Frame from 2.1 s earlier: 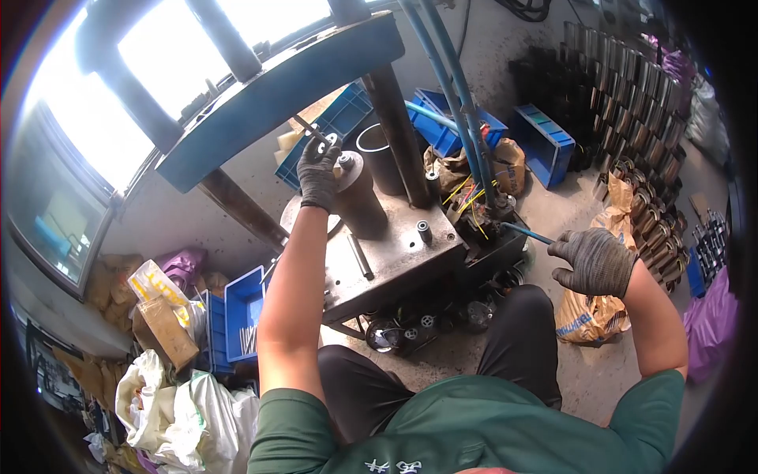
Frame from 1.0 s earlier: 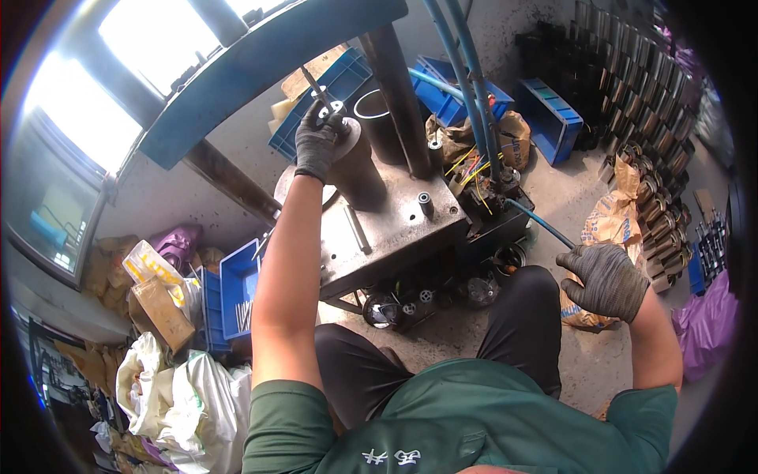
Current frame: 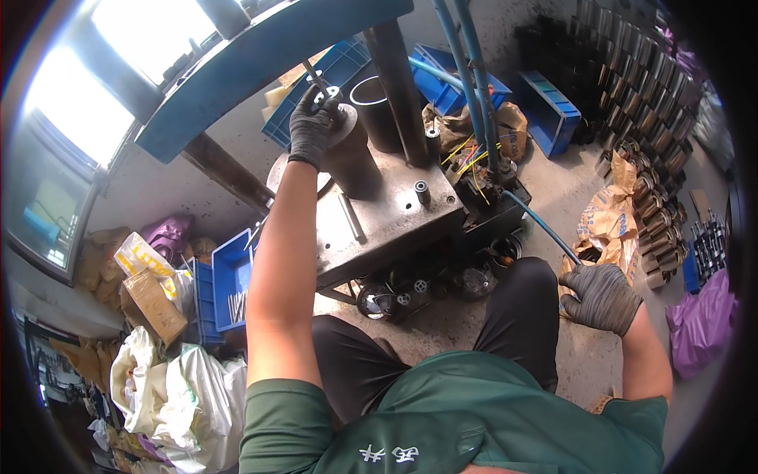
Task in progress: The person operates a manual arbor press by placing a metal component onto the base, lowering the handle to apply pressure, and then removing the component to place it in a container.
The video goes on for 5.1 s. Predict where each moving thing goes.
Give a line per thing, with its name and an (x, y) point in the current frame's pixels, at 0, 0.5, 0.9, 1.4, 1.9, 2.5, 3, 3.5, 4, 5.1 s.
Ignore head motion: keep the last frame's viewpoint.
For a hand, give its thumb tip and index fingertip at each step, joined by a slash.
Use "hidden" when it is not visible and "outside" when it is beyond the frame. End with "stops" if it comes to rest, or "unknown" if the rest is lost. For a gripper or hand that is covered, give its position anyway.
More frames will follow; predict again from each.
blue press lever with ball knob: (547, 229) (548, 225) (545, 165) (545, 229) (545, 224) (544, 220) (534, 150) (543, 181) (550, 211) (550, 211)
steel shaft with rotor disc: (326, 94) (326, 95) (328, 93) (327, 96) (325, 95) (327, 96) (327, 95) (298, 111) (536, 282) hidden
left hand: (337, 101)/(328, 87) (336, 101)/(326, 85) (338, 100)/(327, 83) (337, 97)/(324, 83) (334, 101)/(327, 88) (338, 100)/(333, 92) (345, 101)/(338, 89) (314, 120)/(313, 105) (529, 290)/(551, 263) (374, 233)/(370, 217)
right hand: (566, 299)/(572, 286) (570, 290)/(569, 271) (549, 98)/(546, 72) (566, 304)/(572, 296) (567, 291)/(563, 275) (572, 279)/(566, 264) (520, 64)/(525, 41) (511, 94)/(527, 86) (606, 266)/(582, 241) (612, 347)/(616, 344)

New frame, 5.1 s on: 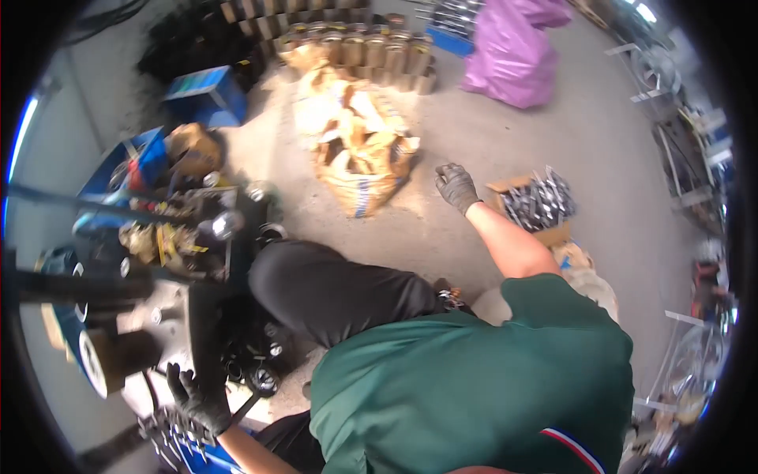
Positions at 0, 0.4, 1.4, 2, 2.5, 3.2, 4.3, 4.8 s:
steel shaft with rotor disc: hidden (195, 452) (171, 380) (162, 351) (164, 341) (172, 370) (70, 348) (68, 339)
left hand: (183, 374)/(172, 365) (182, 463)/(190, 464) (162, 376)/(157, 368) (164, 349)/(160, 345) (175, 347)/(166, 345) (171, 362)/(173, 357) (75, 340)/(63, 342) (73, 333)/(59, 331)
right hand: (441, 178)/(443, 171) (229, 346)/(210, 346) (173, 319)/(158, 321) (169, 305)/(161, 300) (81, 334)/(75, 326) (101, 355)/(97, 344) (241, 261)/(213, 231) (263, 260)/(234, 243)

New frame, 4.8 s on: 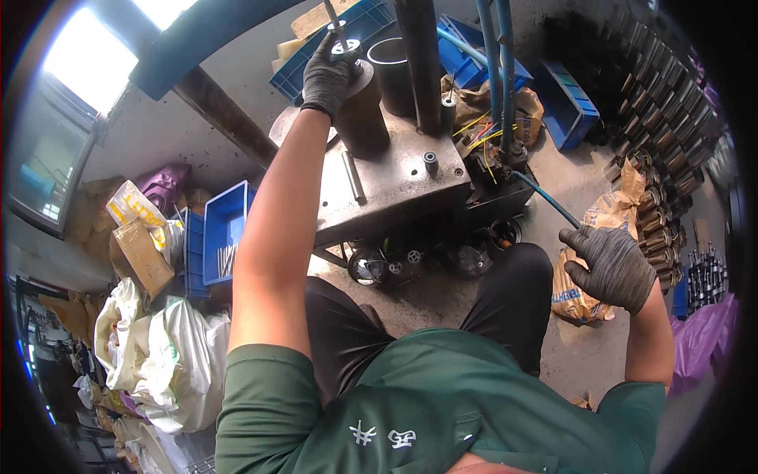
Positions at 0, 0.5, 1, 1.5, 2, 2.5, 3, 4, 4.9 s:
blue press lever with ball knob: (553, 203) (551, 215) (555, 213) (555, 212) (556, 218) (556, 194) (560, 178) (554, 214) (561, 171)
right hand: (572, 267)/(571, 236) (569, 295)/(576, 283) (573, 287)/(575, 270) (573, 287)/(572, 265) (573, 297)/(573, 282) (589, 217)/(590, 195) (589, 172)/(584, 145) (572, 289)/(572, 272) (595, 132)/(595, 107)

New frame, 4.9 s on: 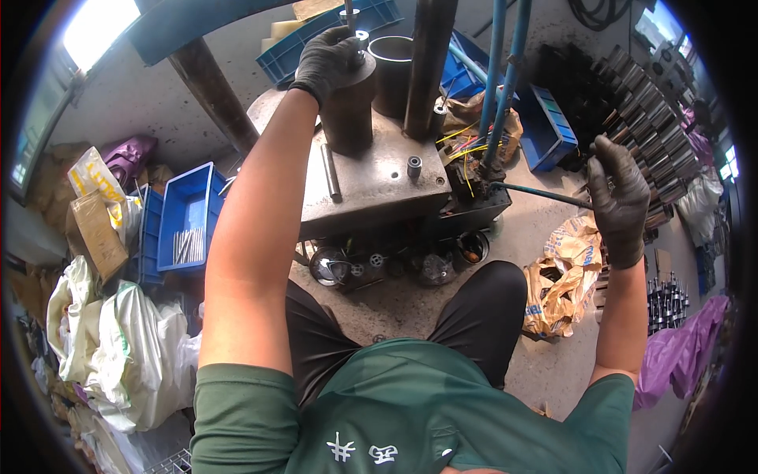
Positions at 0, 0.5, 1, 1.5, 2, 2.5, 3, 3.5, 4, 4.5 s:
blue press lever with ball knob: (547, 194) (548, 172) (565, 240) stops
steel shaft with rotor disc: (352, 33) (348, 35) (479, 254) (555, 367) (554, 446) hidden hidden hidden hidden hidden
steel shaft with rotor disc: hidden hidden hidden hidden hidden (251, 163) (251, 163) (266, 152) (368, 181) (387, 169)
left hand: (364, 41)/(363, 29) (354, 52)/(349, 30) (484, 289)/(490, 235) (497, 297)/(508, 262) (414, 240)/(417, 218) (295, 179)/(292, 163) (230, 189)/(242, 182) (255, 153)/(259, 152) (382, 176)/(385, 172) (395, 184)/(395, 167)
right hand: (592, 165)/(596, 142) (560, 98)/(573, 77) (514, 325)/(549, 284) (555, 359)/(554, 359) (562, 433)/(565, 440) (555, 298)/(556, 284) (413, 258)/(404, 253) (421, 258)/(418, 251) (425, 195)/(418, 182) (426, 172)/(428, 164)

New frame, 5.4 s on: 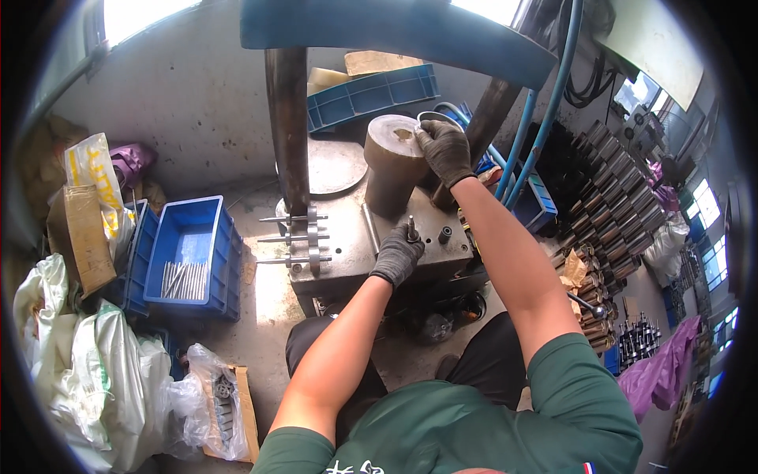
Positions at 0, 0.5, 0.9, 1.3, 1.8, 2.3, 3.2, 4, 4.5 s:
blue press lever with ball knob: (576, 299) (576, 299) (576, 299) (576, 299) (576, 299) (576, 299) (537, 297) (534, 294) (553, 247)
steel shaft with rotor disc: (411, 231) (404, 231) (395, 231) (402, 179) (399, 102) (419, 102) stops
left hand: (420, 243)/(414, 238) (408, 238)/(404, 230) (396, 245)/(395, 235) (408, 195)/(399, 163) (404, 109)/(402, 92) (427, 116)/(418, 96) (413, 112)/(413, 93) (425, 115)/(418, 97) (422, 109)/(412, 88)
right hand: (419, 132)/(421, 126) (413, 131)/(417, 123) (449, 270)/(455, 273) (427, 296)/(422, 297) (415, 312)/(424, 318) (450, 326)/(447, 319) (549, 352)/(550, 349) (555, 346)/(551, 337) (595, 207)/(598, 192)

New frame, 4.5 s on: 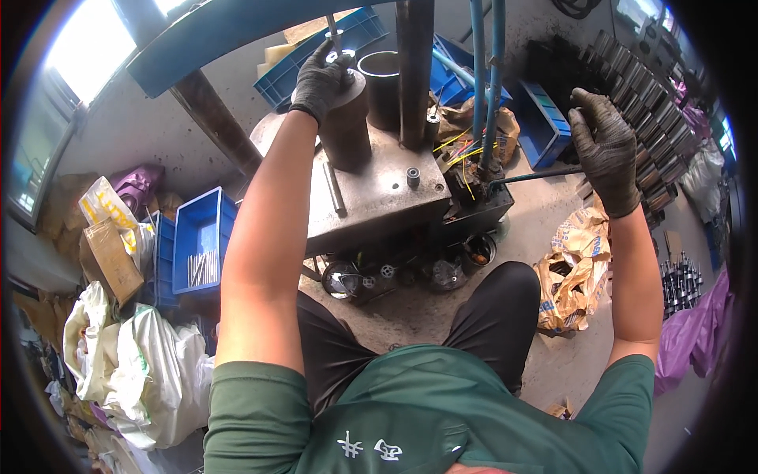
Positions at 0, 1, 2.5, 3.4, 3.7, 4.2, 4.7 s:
blue press lever with ball knob: (542, 174) (529, 227) (536, 204) (542, 213) stops
steel shaft with rotor disc: (339, 55) (340, 54) (340, 52) (357, 107) (484, 252) (574, 353) (573, 433)
left hand: (348, 56)/(336, 38) (350, 55)/(341, 41) (352, 57)/(348, 50) (381, 119)/(381, 104) (501, 289)/(501, 235) (490, 271)/(496, 248) (382, 262)/(385, 247)
right hand: (576, 115)/(576, 95) (552, 297)/(547, 284) (576, 200)/(576, 179) (585, 199)/(598, 172) (570, 277)/(556, 251) (589, 354)/(573, 348) (575, 427)/(574, 433)

